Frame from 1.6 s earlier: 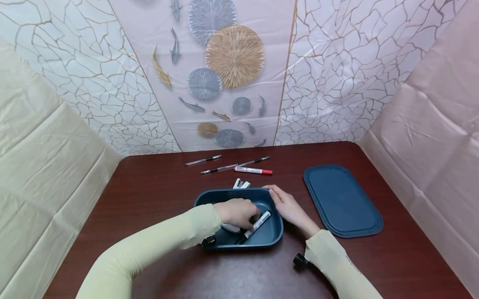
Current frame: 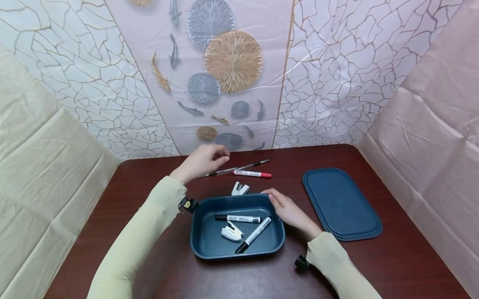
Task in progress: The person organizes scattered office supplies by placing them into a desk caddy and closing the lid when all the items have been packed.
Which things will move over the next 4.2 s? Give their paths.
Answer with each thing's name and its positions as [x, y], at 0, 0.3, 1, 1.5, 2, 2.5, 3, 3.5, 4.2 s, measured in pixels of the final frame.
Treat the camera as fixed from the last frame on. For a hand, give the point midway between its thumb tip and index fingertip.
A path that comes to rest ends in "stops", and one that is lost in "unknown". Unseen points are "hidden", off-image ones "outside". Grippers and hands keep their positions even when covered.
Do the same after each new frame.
left hand: [234, 159] [219, 160] [212, 171] [217, 172] [215, 171] [215, 175] [215, 175] [211, 174] [210, 172]

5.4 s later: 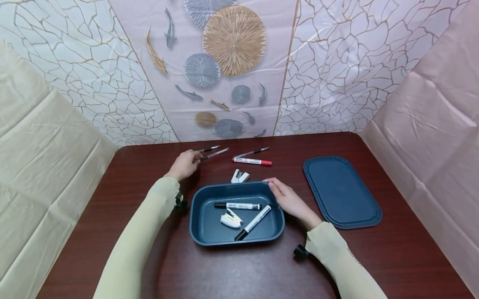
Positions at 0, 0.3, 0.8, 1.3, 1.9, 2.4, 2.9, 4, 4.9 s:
clear pen with black grip: [213, 154] [214, 153] [216, 150] [215, 142] [219, 146] [236, 157] [237, 161] [236, 171] [242, 179]
left hand: [206, 159] [208, 158] [210, 156] [208, 148] [211, 154] [226, 161] [226, 165] [223, 172] [229, 178]

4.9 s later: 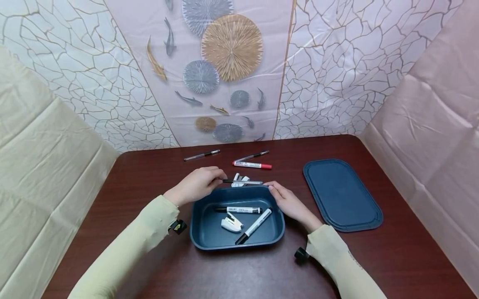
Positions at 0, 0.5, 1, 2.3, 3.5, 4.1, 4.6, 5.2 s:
clear pen with black grip: [242, 182] [247, 192] [248, 194] [246, 203] [245, 203] [236, 203] stops
left hand: [229, 182] [236, 189] [237, 190] [239, 198] [241, 204] [239, 191] [227, 160] [206, 125]

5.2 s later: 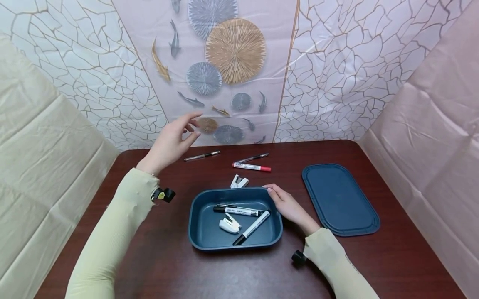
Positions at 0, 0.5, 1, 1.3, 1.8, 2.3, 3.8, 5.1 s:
clear pen with black grip: [202, 155] [202, 155] [202, 155] [202, 155] [202, 155] [204, 153] [203, 150] [185, 94]
left hand: [208, 126] [201, 133] [200, 144] [202, 151] [205, 155] [203, 158] [200, 155] [180, 101]

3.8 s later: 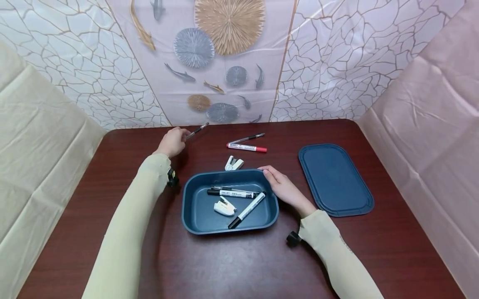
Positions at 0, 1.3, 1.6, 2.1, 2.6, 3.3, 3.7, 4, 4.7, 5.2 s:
clear pen with black grip: [194, 133] [171, 67] [186, 70] [228, 120] [238, 167] [229, 184] [228, 188] [225, 191] stops
left hand: [191, 138] [167, 76] [179, 79] [219, 123] [228, 169] [222, 189] [222, 192] [221, 195] stops

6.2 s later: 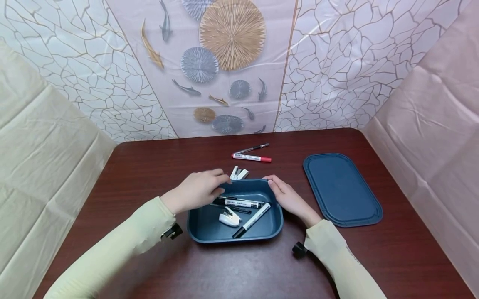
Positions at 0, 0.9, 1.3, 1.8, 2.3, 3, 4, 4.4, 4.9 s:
left hand: [232, 188] [237, 141] [246, 125] [248, 122] [249, 132] [257, 151] [256, 158] [254, 160] [252, 155]

